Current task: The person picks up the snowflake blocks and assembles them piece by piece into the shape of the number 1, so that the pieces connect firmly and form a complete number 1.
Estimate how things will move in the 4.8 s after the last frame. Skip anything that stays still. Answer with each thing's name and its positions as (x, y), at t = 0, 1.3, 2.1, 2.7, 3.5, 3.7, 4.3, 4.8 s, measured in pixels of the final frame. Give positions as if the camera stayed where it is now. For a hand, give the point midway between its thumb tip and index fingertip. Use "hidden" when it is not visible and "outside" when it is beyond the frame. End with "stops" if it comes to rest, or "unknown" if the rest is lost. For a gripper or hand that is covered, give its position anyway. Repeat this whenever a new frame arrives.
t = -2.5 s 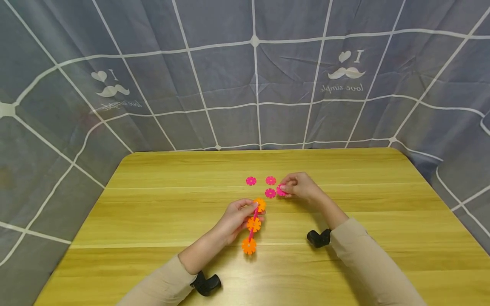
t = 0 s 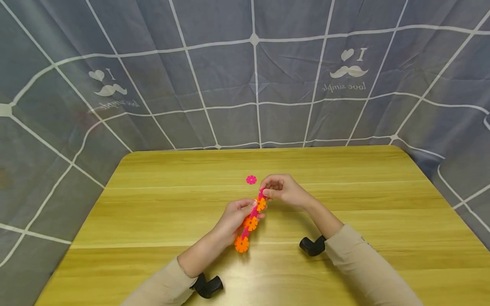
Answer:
right hand: (259, 193) (259, 194) (269, 190) (268, 195) (268, 189) (265, 186) (259, 186) (257, 189)

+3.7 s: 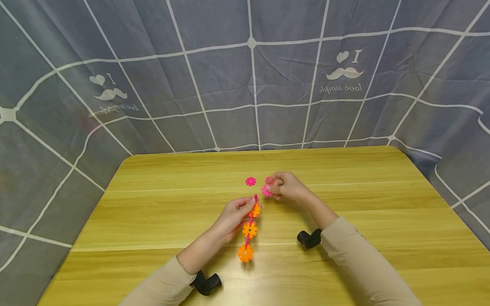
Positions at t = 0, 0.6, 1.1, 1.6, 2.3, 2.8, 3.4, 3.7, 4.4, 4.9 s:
pink snowflake block: (266, 191) (261, 190) (259, 193) (260, 197) (262, 198) (260, 197) (259, 197) (260, 197) (258, 201) (259, 202)
right hand: (264, 187) (258, 187) (256, 190) (257, 193) (258, 194) (256, 193) (259, 195) (259, 196) (258, 198) (269, 179)

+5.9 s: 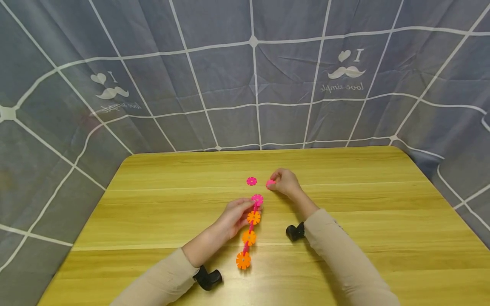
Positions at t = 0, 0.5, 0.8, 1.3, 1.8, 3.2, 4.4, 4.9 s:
pink snowflake block: (270, 184) (266, 189) (263, 189) (262, 188) (263, 188) (263, 185) (262, 184) (259, 188)
right hand: (268, 184) (262, 186) (260, 185) (260, 186) (261, 186) (261, 184) (260, 181) (257, 185)

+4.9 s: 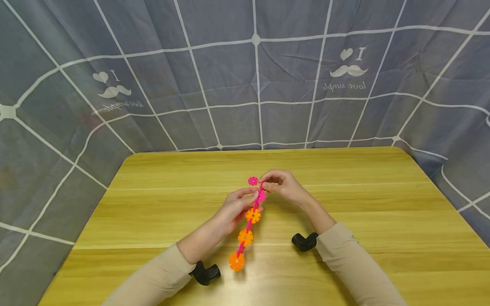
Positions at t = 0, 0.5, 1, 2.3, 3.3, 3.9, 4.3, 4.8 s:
orange and pink snowflake block chain: (246, 237) (245, 241) (242, 241) (236, 236) (236, 236) (236, 239) (237, 241) (232, 242)
pink snowflake block: (256, 205) (255, 208) (252, 209) (243, 206) (243, 206) (245, 209) (247, 210) (246, 213)
pink snowflake block: (261, 196) (260, 199) (256, 200) (247, 198) (247, 198) (250, 201) (252, 202) (252, 205)
pink snowflake block: (261, 187) (259, 189) (256, 190) (249, 188) (248, 188) (250, 191) (253, 192) (254, 196)
left hand: (256, 193) (258, 192) (255, 193) (246, 192) (245, 191) (249, 193) (251, 194) (252, 197)

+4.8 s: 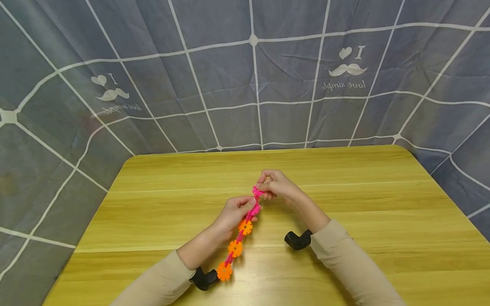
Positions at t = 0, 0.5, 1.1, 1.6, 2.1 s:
orange and pink snowflake block chain: (236, 248) (243, 244) (252, 235) (251, 223) (250, 217)
pink snowflake block: (249, 218) (253, 213) (252, 204) (248, 194) (250, 190)
pink snowflake block: (255, 209) (257, 204) (253, 195) (246, 187) (250, 182)
pink snowflake block: (257, 191) (258, 186) (250, 178) (242, 171) (248, 168)
left hand: (254, 201) (256, 193) (248, 186) (241, 176) (245, 175)
right hand: (255, 187) (255, 182) (254, 180) (247, 196) (249, 191)

